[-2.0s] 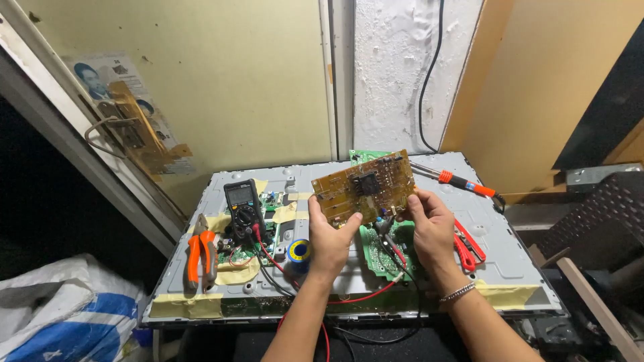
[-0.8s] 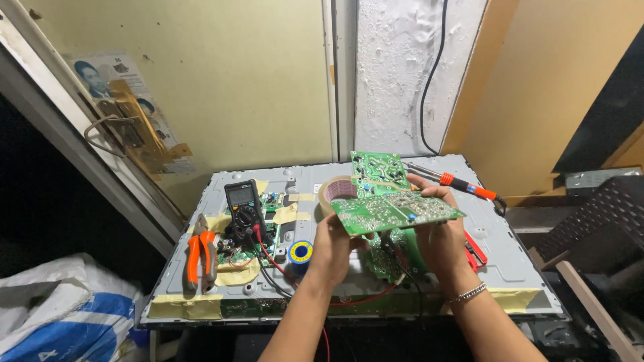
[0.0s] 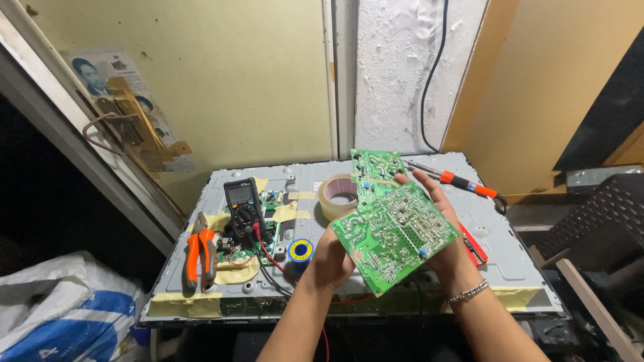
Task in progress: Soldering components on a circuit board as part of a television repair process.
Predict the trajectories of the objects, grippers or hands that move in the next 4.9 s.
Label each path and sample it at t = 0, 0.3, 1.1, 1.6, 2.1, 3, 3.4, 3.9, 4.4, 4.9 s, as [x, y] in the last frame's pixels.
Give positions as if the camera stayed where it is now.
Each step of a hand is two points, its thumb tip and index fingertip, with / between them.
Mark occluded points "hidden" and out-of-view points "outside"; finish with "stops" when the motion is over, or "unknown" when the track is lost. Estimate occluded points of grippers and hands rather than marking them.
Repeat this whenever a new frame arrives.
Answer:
green and brown circuit board: [394, 235] [369, 214] [383, 217] [370, 213] [378, 211] [364, 201] [368, 206] stops
orange soldering iron: [460, 182] [460, 182] [460, 182] [460, 182] [460, 182] [460, 182] [460, 182] [460, 182] [464, 177] [484, 172]
left hand: [362, 209]/[363, 207] [357, 208]/[354, 201] [368, 216]/[367, 211] [364, 212]/[363, 203] [370, 215]/[368, 206] [349, 221]/[354, 217] [357, 225]/[359, 219] [363, 222]/[359, 218] [357, 227]/[354, 225] [361, 226]/[357, 224]
right hand: [413, 206]/[416, 175] [431, 188]/[398, 191] [396, 203]/[390, 188] [395, 210]/[398, 179] [404, 205]/[417, 172] [374, 223]/[383, 181] [459, 175]/[450, 171] [518, 190]/[491, 187] [491, 174]/[482, 185] [504, 176]/[501, 180]

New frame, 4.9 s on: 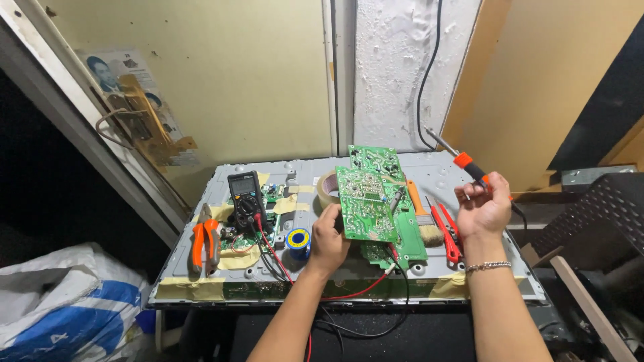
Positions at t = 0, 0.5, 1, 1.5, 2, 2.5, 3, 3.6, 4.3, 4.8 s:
orange soldering iron: [473, 170] [462, 169] [452, 221] [441, 228] [438, 229] [434, 232] [432, 233] [431, 235] [418, 235] [394, 236]
left hand: [356, 221]/[353, 219] [352, 220]/[352, 221] [353, 220]/[353, 224] [346, 224]/[350, 229] [345, 223]/[351, 226] [343, 225]/[350, 227] [345, 225]/[349, 229] [345, 223]/[352, 222] [347, 223]/[353, 222] [310, 218]/[319, 210]
right hand: [496, 174]/[493, 178] [486, 174]/[466, 162] [464, 216]/[452, 212] [449, 221]/[435, 224] [448, 223]/[436, 229] [442, 225]/[430, 229] [441, 225]/[430, 230] [441, 228]/[430, 230] [416, 247]/[414, 224] [382, 249]/[381, 226]

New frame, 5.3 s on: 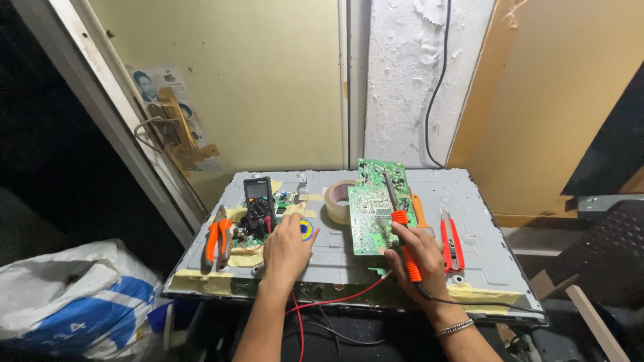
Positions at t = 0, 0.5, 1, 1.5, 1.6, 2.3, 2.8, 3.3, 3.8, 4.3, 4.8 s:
orange soldering iron: [404, 233] [399, 243] [416, 241] [419, 241] [425, 243] [437, 251] [434, 251] [436, 254] [433, 257] [427, 262] [423, 265]
blue and yellow solder spool: [304, 231] [374, 265] [364, 259] [331, 235] [331, 236] [340, 242] [338, 240] [342, 238] [344, 241] stops
left hand: [319, 231]/[302, 223] [387, 262]/[384, 246] [365, 264]/[362, 253] [339, 225]/[337, 222] [345, 225]/[342, 223] [351, 232]/[346, 235] [348, 230]/[346, 234] [349, 229]/[349, 230] [351, 231]/[351, 233] [353, 231]/[352, 233] [354, 233]/[354, 222]
right hand: [388, 250]/[395, 226] [392, 252]/[391, 237] [409, 243]/[408, 235] [411, 248]/[412, 237] [424, 246]/[426, 232] [444, 244]/[435, 246] [441, 245]/[434, 246] [444, 248]/[435, 248] [440, 252]/[432, 252] [429, 258]/[424, 257] [424, 261]/[422, 259]

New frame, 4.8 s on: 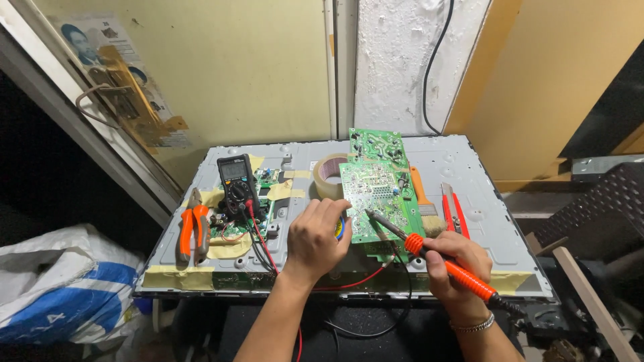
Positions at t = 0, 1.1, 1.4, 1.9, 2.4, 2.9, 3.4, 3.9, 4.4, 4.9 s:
orange soldering iron: [430, 253] [435, 252] [434, 253] [433, 255] [436, 253] [431, 257] [429, 260] [430, 257] [422, 224] [404, 221]
blue and yellow solder spool: [340, 229] [344, 231] [345, 231] [346, 230] [343, 229] [347, 229] [352, 227] [333, 218] [314, 209] [306, 214]
left hand: [348, 217]/[348, 206] [349, 221]/[354, 207] [350, 222]/[354, 207] [351, 221]/[356, 209] [352, 217]/[353, 203] [353, 219]/[357, 206] [354, 221]/[359, 207] [346, 207]/[348, 196] [331, 210]/[311, 193] [346, 209]/[344, 204]
right hand: [432, 250]/[428, 247] [438, 249]/[431, 246] [437, 248]/[431, 247] [435, 251]/[430, 248] [439, 250]/[432, 248] [431, 254]/[427, 250] [428, 257]/[424, 252] [432, 257]/[430, 250] [411, 240]/[408, 218] [389, 236]/[391, 211]

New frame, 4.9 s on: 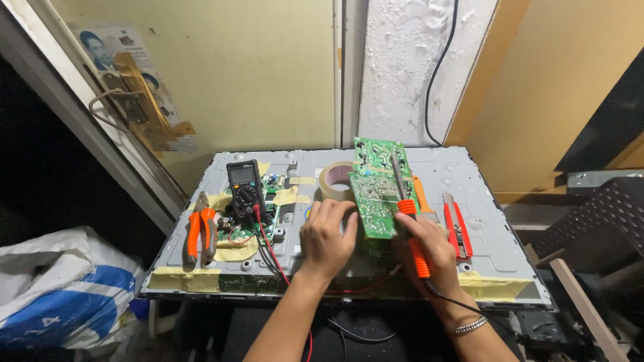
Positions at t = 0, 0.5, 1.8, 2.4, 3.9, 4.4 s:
green and brown circuit board: [379, 205] [401, 191] [380, 208] stops
orange soldering iron: [412, 225] [441, 216] [402, 227] [462, 230] [452, 243] [455, 243]
left hand: [354, 213]/[352, 208] [381, 218]/[380, 211] [369, 221]/[363, 212] [366, 223]/[365, 220] [365, 221]/[365, 217] [352, 224]/[358, 224]
right hand: [396, 240]/[400, 216] [427, 224]/[436, 203] [383, 246]/[393, 220] [479, 228]/[464, 230] [466, 237]/[454, 242] [471, 236]/[456, 245]

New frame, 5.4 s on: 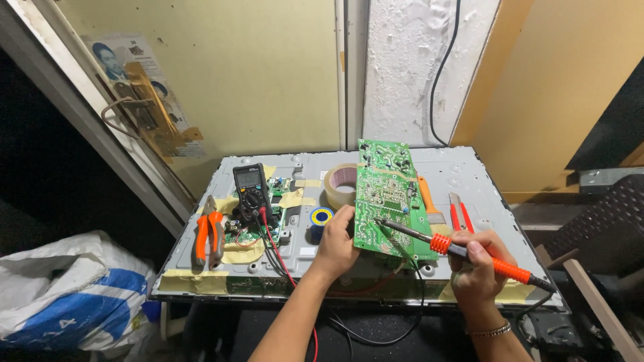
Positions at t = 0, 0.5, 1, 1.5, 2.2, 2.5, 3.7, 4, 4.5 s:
orange soldering iron: [457, 249] [457, 251] [449, 256] [449, 256] [449, 258] [449, 259] [456, 260] [455, 261] [470, 267]
right hand: [473, 245]/[459, 247] [472, 247]/[459, 246] [461, 252]/[451, 250] [461, 252]/[451, 251] [460, 257]/[450, 257] [460, 256]/[450, 256] [472, 257]/[458, 254] [470, 258]/[458, 256] [488, 268]/[470, 260]

